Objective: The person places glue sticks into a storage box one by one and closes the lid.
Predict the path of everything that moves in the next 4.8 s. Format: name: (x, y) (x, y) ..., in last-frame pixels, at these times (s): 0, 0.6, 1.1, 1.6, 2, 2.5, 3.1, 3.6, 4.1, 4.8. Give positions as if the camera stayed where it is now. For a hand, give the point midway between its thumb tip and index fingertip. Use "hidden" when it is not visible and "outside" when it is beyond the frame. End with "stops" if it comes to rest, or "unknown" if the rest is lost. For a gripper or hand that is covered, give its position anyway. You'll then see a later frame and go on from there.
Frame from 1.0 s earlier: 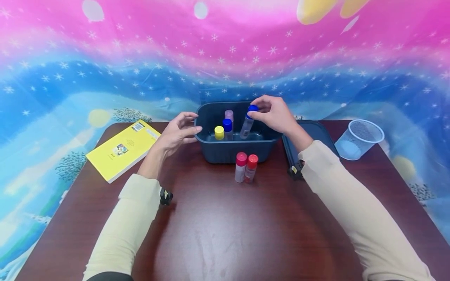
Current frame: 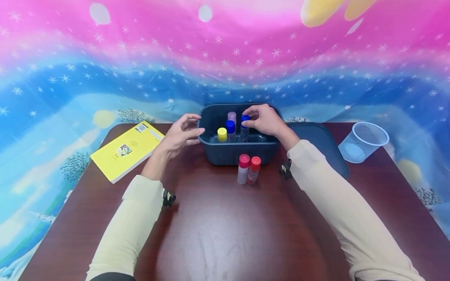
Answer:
red-capped clear glue stick: (254, 170) (254, 170) (254, 170) (254, 170) (254, 170) (254, 170) (254, 170) (254, 171) (257, 168) (264, 147)
right hand: (245, 119) (246, 118) (250, 114) (253, 116) (257, 123) (261, 136) (258, 158) (256, 164) (260, 160) (272, 138)

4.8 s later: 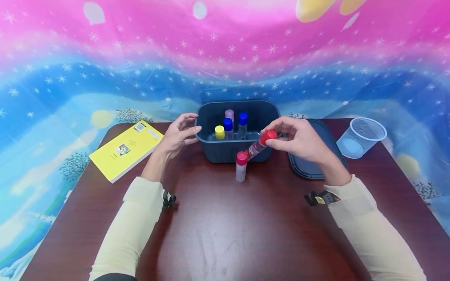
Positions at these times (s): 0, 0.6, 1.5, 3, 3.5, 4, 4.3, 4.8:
red-capped clear glue stick: (261, 144) (260, 137) (260, 120) (246, 129) (242, 130) stops
right hand: (269, 135) (274, 124) (274, 107) (247, 122) (243, 124) (242, 128) (242, 129) (242, 123)

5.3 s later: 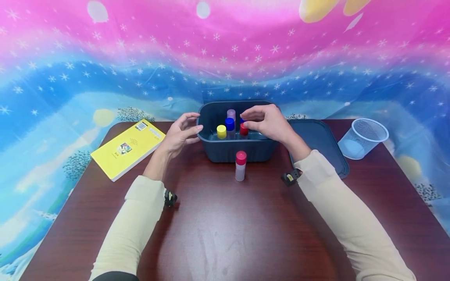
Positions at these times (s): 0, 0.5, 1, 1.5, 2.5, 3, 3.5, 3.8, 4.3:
red-capped white glue stick: (240, 166) (240, 166) (240, 166) (240, 166) (238, 162) (234, 152) (233, 143) (235, 136) (243, 125)
right hand: (245, 120) (244, 125) (241, 143) (238, 157) (238, 152) (240, 139) (246, 130) (251, 122) (261, 110)

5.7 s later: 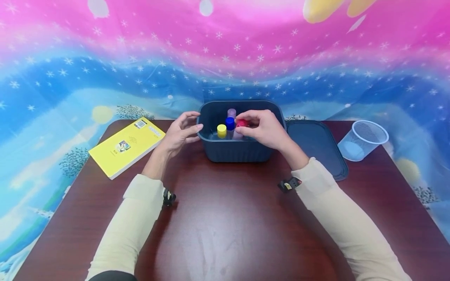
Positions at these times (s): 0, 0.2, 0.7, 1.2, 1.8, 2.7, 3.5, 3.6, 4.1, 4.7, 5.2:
right hand: (238, 125) (236, 127) (232, 132) (234, 132) (234, 133) (244, 123) (277, 116) (282, 116) (309, 124) (336, 139) (341, 148)

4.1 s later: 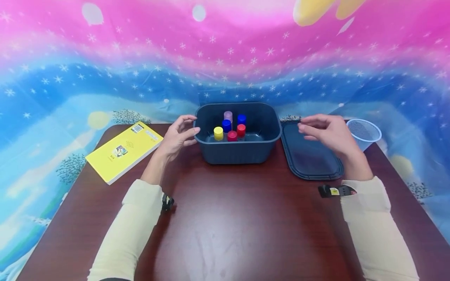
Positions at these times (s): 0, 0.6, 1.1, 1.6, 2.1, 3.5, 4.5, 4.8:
dark blue storage box lid: (311, 150) (311, 150) (311, 150) (311, 150) (311, 150) (297, 141) (326, 111) (322, 107)
right hand: (303, 124) (330, 138) (335, 147) (340, 153) (340, 156) (327, 144) (365, 123) (358, 120)

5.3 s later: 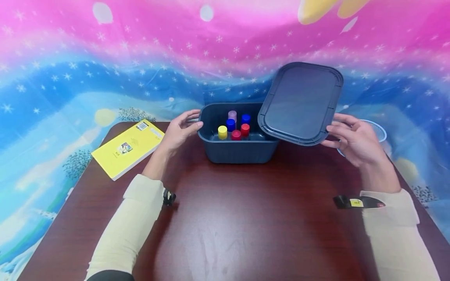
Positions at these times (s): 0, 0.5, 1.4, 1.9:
dark blue storage box lid: (302, 103) (279, 101) (259, 94) (258, 94)
left hand: (202, 117) (205, 109) (219, 107) (216, 107)
right hand: (332, 120) (307, 118) (281, 113) (299, 82)

